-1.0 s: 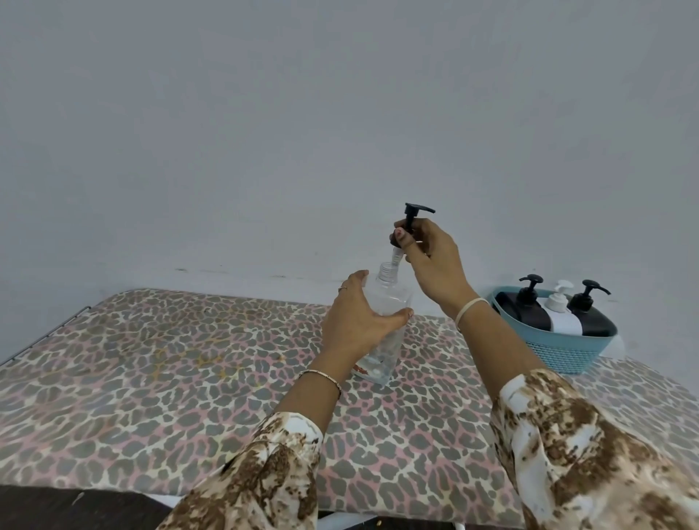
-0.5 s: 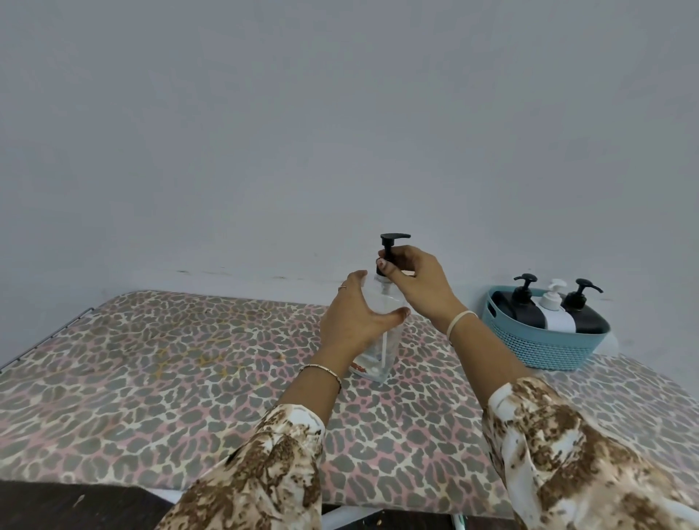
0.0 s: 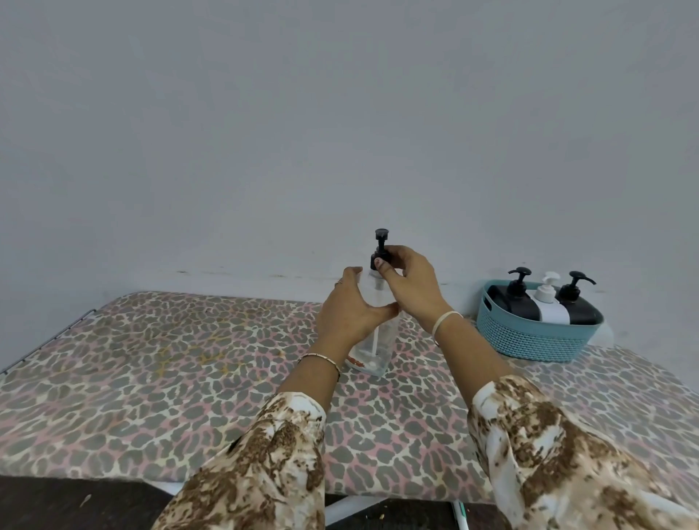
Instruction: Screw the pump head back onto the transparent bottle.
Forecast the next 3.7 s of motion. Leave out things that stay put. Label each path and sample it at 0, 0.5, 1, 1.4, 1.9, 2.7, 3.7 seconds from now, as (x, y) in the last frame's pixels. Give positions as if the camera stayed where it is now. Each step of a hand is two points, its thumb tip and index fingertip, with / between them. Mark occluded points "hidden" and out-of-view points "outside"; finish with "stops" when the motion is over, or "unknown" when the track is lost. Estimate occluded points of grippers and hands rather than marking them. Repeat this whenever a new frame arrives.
black pump head: (381, 248) (384, 247) (381, 251) (381, 247) (382, 253) (382, 252) (383, 265)
transparent bottle: (375, 323) (374, 324) (375, 323) (374, 320) (376, 305) (381, 284) (375, 284)
left hand: (401, 303)/(362, 269) (400, 304)/(361, 272) (405, 302)/(365, 273) (402, 303)/(364, 273) (400, 301)/(364, 274) (403, 290)/(367, 268) (376, 275)/(363, 266)
right hand: (376, 260)/(378, 250) (373, 262)/(383, 250) (405, 247)/(401, 241) (365, 256)/(380, 244) (362, 261)/(369, 253) (371, 261)/(385, 252) (384, 276)/(393, 277)

